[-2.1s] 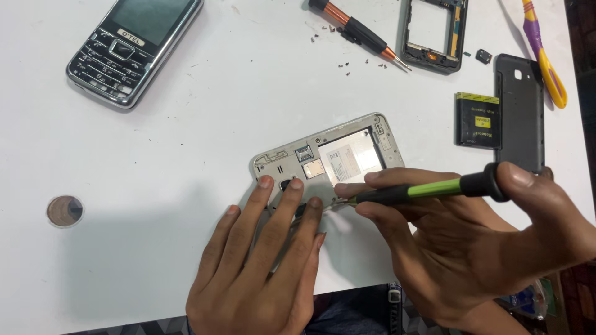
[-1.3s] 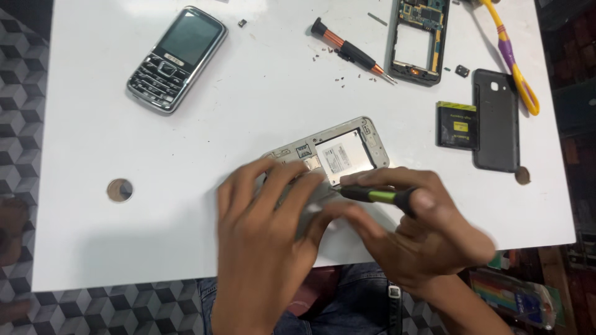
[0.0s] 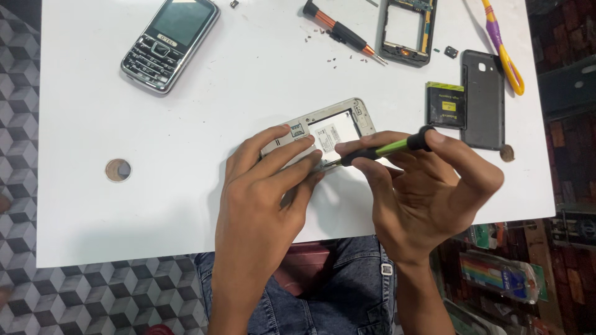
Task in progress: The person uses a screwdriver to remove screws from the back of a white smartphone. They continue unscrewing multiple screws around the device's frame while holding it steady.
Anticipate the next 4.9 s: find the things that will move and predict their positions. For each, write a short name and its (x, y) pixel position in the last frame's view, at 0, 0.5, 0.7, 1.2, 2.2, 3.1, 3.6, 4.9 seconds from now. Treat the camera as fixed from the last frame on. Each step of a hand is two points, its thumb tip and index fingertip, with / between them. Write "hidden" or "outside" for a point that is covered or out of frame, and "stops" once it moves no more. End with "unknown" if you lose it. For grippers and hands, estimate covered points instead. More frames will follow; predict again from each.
white smartphone with back cover off: (317, 138) (317, 137) (317, 136) (317, 135) (316, 141) (316, 108) (314, 107) (312, 99)
green and black screwdriver: (382, 151) (380, 151) (381, 151) (379, 152) (376, 115) (364, 78) (362, 77) (356, 172)
left hand: (315, 178)/(318, 158) (315, 176)/(319, 157) (315, 178)/(319, 157) (317, 177)/(319, 157) (320, 181)/(311, 131) (316, 145)/(315, 97) (320, 142)/(315, 98) (312, 136)/(312, 97)
right hand: (364, 156)/(432, 138) (362, 151)/(431, 131) (362, 149)/(425, 135) (361, 151)/(427, 138) (370, 116)/(420, 74) (367, 73)/(437, 11) (365, 75)/(432, 17) (338, 166)/(325, 141)

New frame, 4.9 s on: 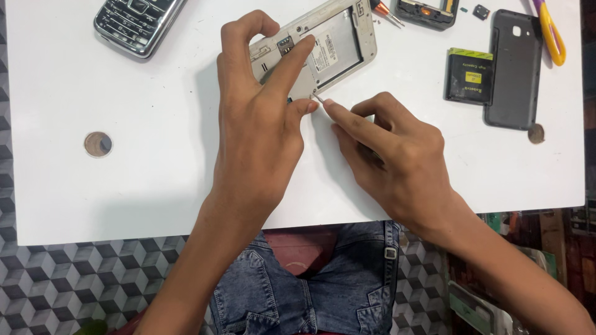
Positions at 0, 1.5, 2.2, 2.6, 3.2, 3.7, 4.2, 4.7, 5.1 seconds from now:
green and black screwdriver: (359, 141) (360, 102) (353, 85) (367, 82) (346, 102) (332, 105) (316, 98) (318, 112) (366, 80)
left hand: (310, 98)/(311, 50) (315, 100)/(312, 44) (305, 100)/(299, 38) (308, 96)/(296, 36) (280, 112)/(296, 38) (290, 112)/(292, 43) (308, 111)/(294, 41) (315, 120)/(292, 45) (311, 121)/(290, 47)
right hand: (340, 134)/(325, 104) (337, 106)/(330, 82) (333, 94)/(322, 77) (341, 86)/(335, 79) (324, 104)/(328, 81) (331, 108)/(329, 80) (333, 104)/(344, 73) (353, 98)/(375, 65) (332, 104)/(309, 71)

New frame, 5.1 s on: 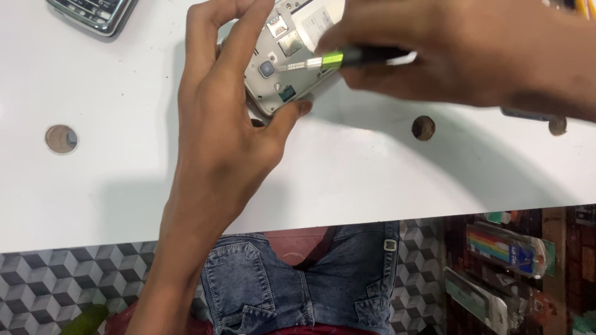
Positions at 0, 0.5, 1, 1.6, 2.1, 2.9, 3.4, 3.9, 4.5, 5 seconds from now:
white smartphone with back cover off: (302, 35) (307, 40) (300, 38) (307, 35) (301, 36) (316, 45) (337, 61) (339, 62) (327, 57) (308, 50)
green and black screwdriver: (368, 57) (333, 99) (319, 87) (368, 57) (367, 63) (387, 143) (372, 130) (366, 128) (391, 110) (528, 43)
left hand: (303, 108)/(272, 15) (296, 108)/(278, 20) (301, 106)/(281, 22) (305, 111)/(280, 21) (298, 105)/(270, 24) (269, 93)/(295, 34) (274, 85)/(296, 58) (283, 81)/(291, 66) (270, 82)/(253, 39) (306, 120)/(286, 34)
right hand: (327, 87)/(298, 46) (352, 95)/(341, 65) (344, 100)/(350, 57) (346, 83)/(322, 44) (362, 92)/(342, 54) (368, 133)/(379, 115) (364, 133)/(373, 114) (365, 133)/(377, 114) (381, 113)/(379, 93) (564, 112)/(544, 71)

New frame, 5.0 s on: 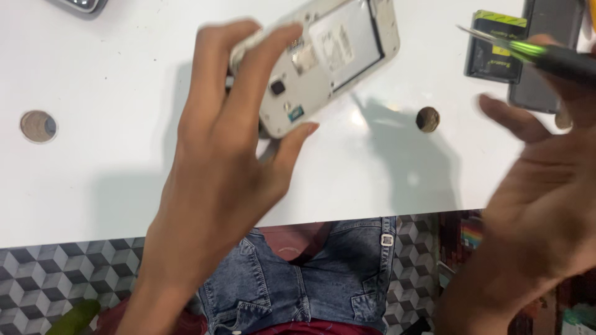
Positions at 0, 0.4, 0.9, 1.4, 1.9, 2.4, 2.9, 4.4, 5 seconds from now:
white smartphone with back cover off: (319, 56) (327, 101) (322, 106) (324, 103) (326, 101) (323, 101) (323, 102) (320, 102) (323, 97)
green and black screwdriver: (554, 59) (522, 77) (449, 109) (452, 110) (449, 111) (434, 99) (414, 121) (407, 60) (456, 73)
left hand: (313, 131)/(297, 39) (323, 176)/(281, 85) (324, 175)/(276, 82) (323, 170)/(278, 78) (325, 171)/(278, 78) (322, 171)/(277, 78) (324, 172)/(275, 79) (324, 169)/(273, 75) (325, 168)/(276, 74)
right hand: (587, 133)/(570, 90) (530, 89)/outside (409, 115)/(595, 56) (409, 127)/(563, 128) (407, 122)/(535, 146) (389, 115)/(451, 62) (379, 132)/(413, 104) (377, 77)/outside (414, 108)/(440, 87)

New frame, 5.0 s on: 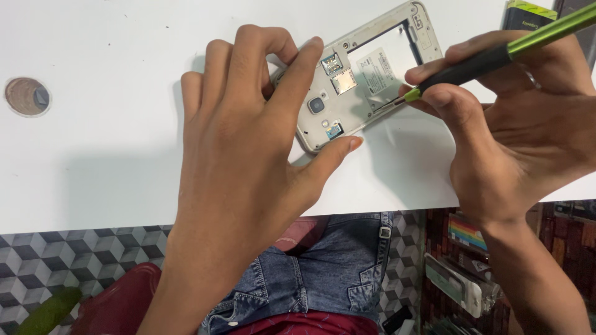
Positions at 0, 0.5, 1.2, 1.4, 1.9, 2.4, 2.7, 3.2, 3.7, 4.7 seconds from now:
white smartphone with back cover off: (359, 76) (360, 74) (390, 71) (406, 63) (406, 66) (407, 74) (409, 67) (412, 69) (407, 73) (414, 66)
green and black screwdriver: (498, 56) (483, 98) (439, 109) (429, 147) (460, 88) (513, 57) (531, 73) (492, 80) (490, 85) (463, 90)
left hand: (354, 153)/(312, 48) (348, 150)/(312, 46) (380, 148)/(405, 85) (380, 138)/(406, 78) (357, 134)/(383, 79) (362, 137)/(391, 91) (366, 137)/(414, 80) (366, 142)/(394, 87) (376, 144)/(418, 82) (376, 144)/(415, 84)
right hand: (446, 93)/(480, 71) (400, 114)/(424, 78) (430, 151)/(441, 98) (459, 183)/(425, 136) (470, 127)/(440, 100) (477, 142)/outside (456, 133)/(595, 4) (479, 139)/(569, 39) (453, 137)/(578, 4) (455, 143)/(578, 91)

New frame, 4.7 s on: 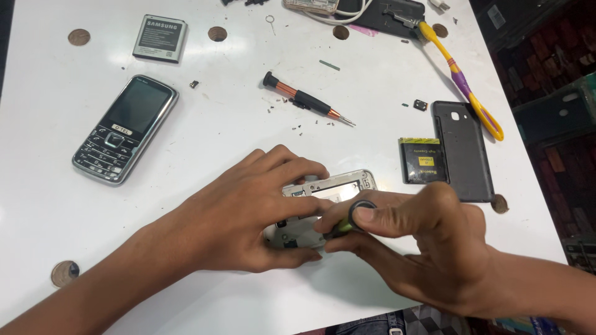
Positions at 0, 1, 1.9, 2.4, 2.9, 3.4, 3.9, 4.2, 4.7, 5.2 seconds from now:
green and black screwdriver: (344, 226) (345, 258) (344, 270) (350, 240) (353, 273) (351, 260) (360, 252) (357, 221) (332, 241) (324, 240)
left hand: (309, 265)/(326, 218) (313, 262)/(331, 210) (308, 260)/(328, 212) (310, 263)/(329, 214) (314, 262)/(330, 213) (313, 267)/(330, 213) (316, 259)/(332, 209) (312, 256)/(329, 210) (313, 260)/(332, 210) (318, 260)/(336, 211)
right hand: (356, 258)/(397, 224) (365, 270)/(363, 255) (334, 289)/(336, 251) (330, 253)/(339, 242) (359, 288)/(356, 276) (375, 261)/(370, 239) (349, 249)/(325, 237) (354, 256)/(368, 232) (325, 235)/(365, 201) (341, 259)/(334, 209)

